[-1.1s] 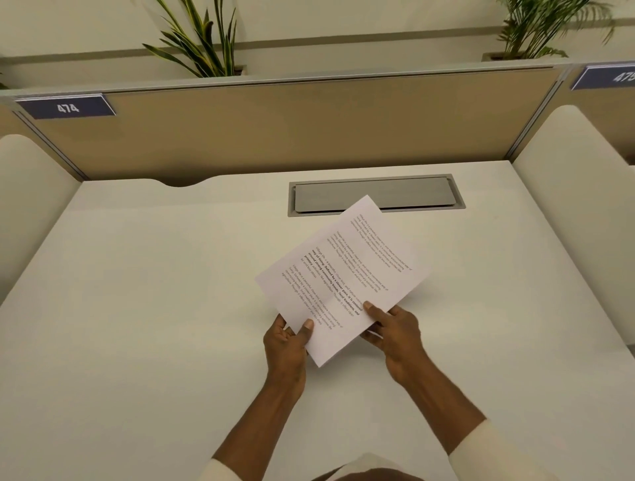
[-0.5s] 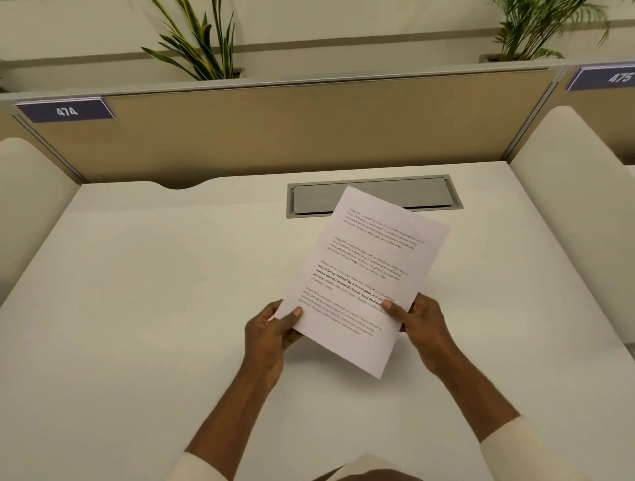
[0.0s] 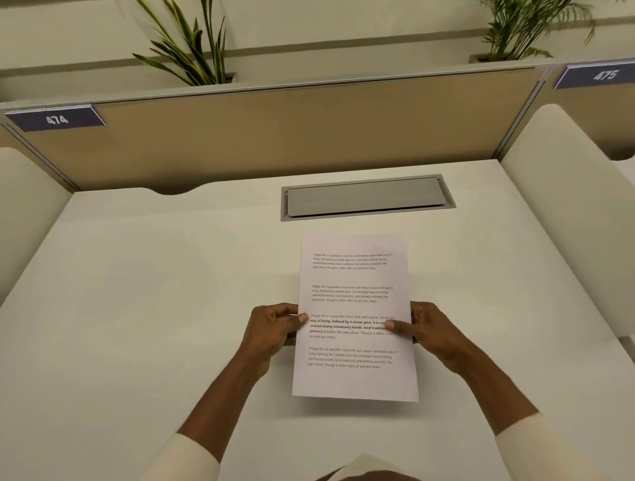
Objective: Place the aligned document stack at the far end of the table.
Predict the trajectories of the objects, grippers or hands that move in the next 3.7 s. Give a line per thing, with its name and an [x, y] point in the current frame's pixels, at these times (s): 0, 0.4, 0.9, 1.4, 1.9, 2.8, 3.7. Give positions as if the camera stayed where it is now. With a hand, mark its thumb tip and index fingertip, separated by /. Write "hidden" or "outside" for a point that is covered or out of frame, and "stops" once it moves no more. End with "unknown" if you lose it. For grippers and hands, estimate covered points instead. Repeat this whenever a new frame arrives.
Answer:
stack of printed white documents: [355, 310] [343, 308] [321, 314] [352, 288] [431, 243] [467, 205] [465, 210]
left hand: [306, 316]/[308, 315] [294, 317]/[297, 311] [271, 323]/[273, 315] [300, 293]/[302, 285] [384, 251]/[379, 248] [432, 212]/[433, 210] [440, 208]/[427, 211]
right hand: [383, 320]/[378, 310] [384, 302]/[380, 304] [377, 316]/[373, 318] [410, 289]/[407, 292] [480, 238]/[480, 240] [501, 202]/[501, 202] [502, 190]/[502, 208]

